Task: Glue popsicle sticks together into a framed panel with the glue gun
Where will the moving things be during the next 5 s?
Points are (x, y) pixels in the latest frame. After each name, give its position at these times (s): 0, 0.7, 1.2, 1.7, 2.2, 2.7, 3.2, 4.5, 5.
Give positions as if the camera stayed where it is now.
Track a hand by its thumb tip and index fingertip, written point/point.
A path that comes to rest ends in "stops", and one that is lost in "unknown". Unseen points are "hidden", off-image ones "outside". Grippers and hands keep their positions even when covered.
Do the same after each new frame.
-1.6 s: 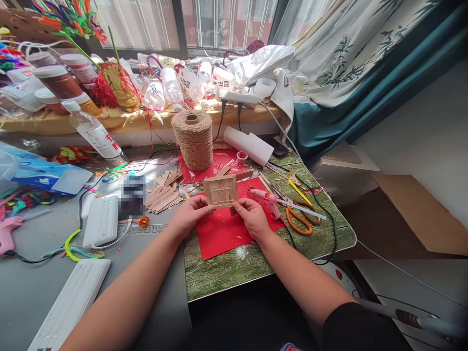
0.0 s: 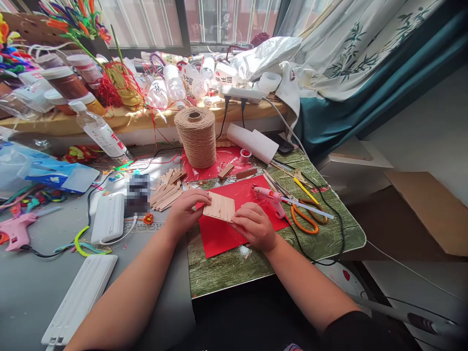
square popsicle stick panel: (219, 208) (220, 217) (219, 221) (219, 222) (221, 223) (221, 223) (220, 219) (215, 221) (215, 221)
pink glue gun with red label: (273, 197) (273, 197) (273, 197) (273, 197) (273, 197) (273, 197) hidden hidden (247, 207)
left hand: (207, 206)/(212, 205) (215, 210)/(214, 201) (213, 212)/(216, 209) (174, 192)/(173, 189) (171, 193)/(171, 194) (223, 211)/(220, 200) (220, 209)/(220, 201) (215, 210)/(218, 203) (215, 211)/(217, 202)
right hand: (234, 225)/(229, 224) (235, 208)/(235, 202) (234, 210)/(230, 208) (229, 213)/(223, 209) (236, 208)/(232, 203) (293, 225)/(296, 226) unknown

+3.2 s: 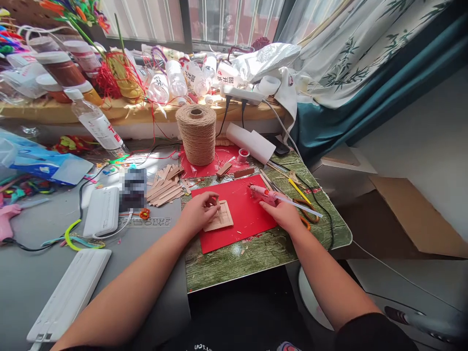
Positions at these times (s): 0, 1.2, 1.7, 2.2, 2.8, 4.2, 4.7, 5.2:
pink glue gun with red label: hidden hidden (247, 204) (247, 204) (247, 205) (251, 216) (252, 222) (252, 223)

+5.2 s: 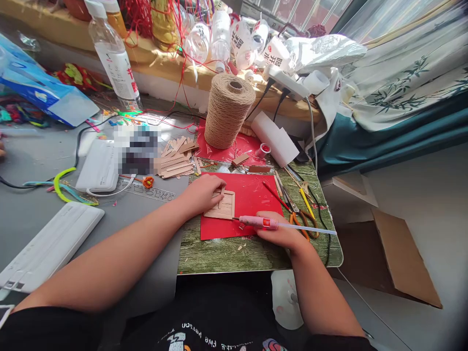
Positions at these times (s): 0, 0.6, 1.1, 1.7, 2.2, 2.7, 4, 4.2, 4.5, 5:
pink glue gun with red label: (261, 222) (262, 222) (275, 212) (290, 201) (282, 198) (284, 202) (276, 198) stops
single popsicle stick: (222, 189) (221, 189) (222, 190) (223, 188) (223, 184) (225, 185) (234, 207) (233, 209) (233, 211) (234, 201)
left hand: (223, 196)/(226, 188) (223, 196)/(226, 187) (222, 195)/(225, 187) (222, 195)/(226, 188) (225, 181)/(223, 177) (226, 180)/(225, 178) (231, 192)/(231, 192) stops

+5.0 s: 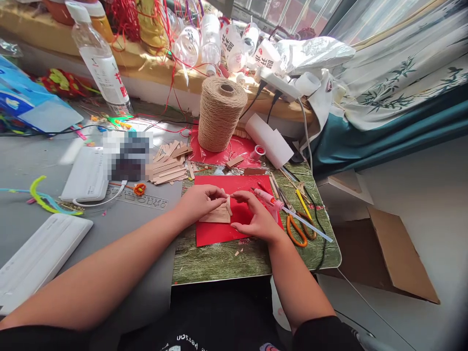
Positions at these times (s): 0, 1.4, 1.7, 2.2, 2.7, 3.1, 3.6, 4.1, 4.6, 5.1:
single popsicle stick: (229, 206) (225, 215) (224, 217) (230, 208) stops
left hand: (225, 200)/(226, 200) (227, 200)/(222, 190) (224, 205)/(222, 194) stops
right hand: (231, 224)/(231, 196) (228, 231)/(222, 197) (226, 233)/(220, 200) (230, 223)/(232, 194) (230, 223)/(229, 193) (230, 223)/(229, 195) (230, 216)/(226, 200) (229, 217)/(223, 202) (231, 212)/(227, 205) (228, 213)/(224, 203)

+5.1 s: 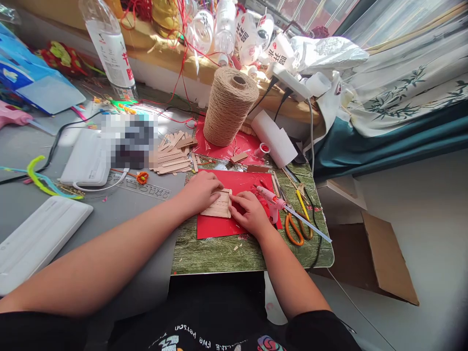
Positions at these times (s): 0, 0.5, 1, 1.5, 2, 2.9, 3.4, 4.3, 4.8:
square popsicle stick panel: (218, 205) (218, 205) (218, 204) (219, 204) (217, 205) (238, 198) (237, 198) (245, 203) (239, 210)
single popsicle stick: (230, 204) (230, 203) (230, 203) (231, 203) (230, 204) hidden hidden (247, 192) (236, 193)
left hand: (220, 193)/(222, 190) (220, 194)/(223, 190) (220, 193)/(222, 190) (220, 193)/(223, 190) (221, 193)/(221, 190) (236, 205)/(242, 200) (235, 205)/(242, 198) (236, 195)/(233, 192) (235, 198)/(235, 194)
right hand: (231, 208)/(227, 198) (231, 207)/(228, 197) (231, 204)/(228, 195) (231, 205)/(228, 191) (237, 201)/(236, 189) (242, 205)/(239, 198) (242, 204)/(239, 196) (258, 197)/(253, 197) (245, 189)/(242, 196)

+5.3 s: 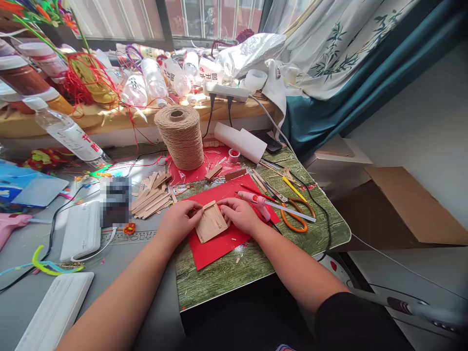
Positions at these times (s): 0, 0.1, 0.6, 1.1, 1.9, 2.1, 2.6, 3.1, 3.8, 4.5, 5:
square popsicle stick panel: (210, 222) (208, 223) (207, 225) (209, 225) (210, 227) (211, 227) (210, 228) (210, 227) (210, 228) (214, 229) (209, 232)
single popsicle stick: (208, 206) (207, 207) (207, 209) (211, 209) (208, 212) (210, 212) (206, 213) (207, 213) (206, 213) (207, 215) (200, 219)
left hand: (203, 211)/(203, 210) (202, 212)/(203, 211) (203, 212)/(204, 211) (206, 214)/(210, 209) (202, 214)/(204, 210) (201, 215)/(203, 215) (191, 207)/(194, 207) (196, 213)/(196, 214) (198, 216)/(197, 217) (198, 222)/(194, 221) (163, 194)/(167, 193)
right hand: (219, 208)/(216, 206) (220, 210)/(217, 207) (229, 211)/(222, 205) (220, 212)/(215, 207) (217, 211)/(212, 211) (218, 210)/(212, 211) (220, 209)/(213, 207) (219, 213)/(214, 216) (219, 215)/(213, 214) (221, 213)/(215, 211) (215, 221)/(208, 209)

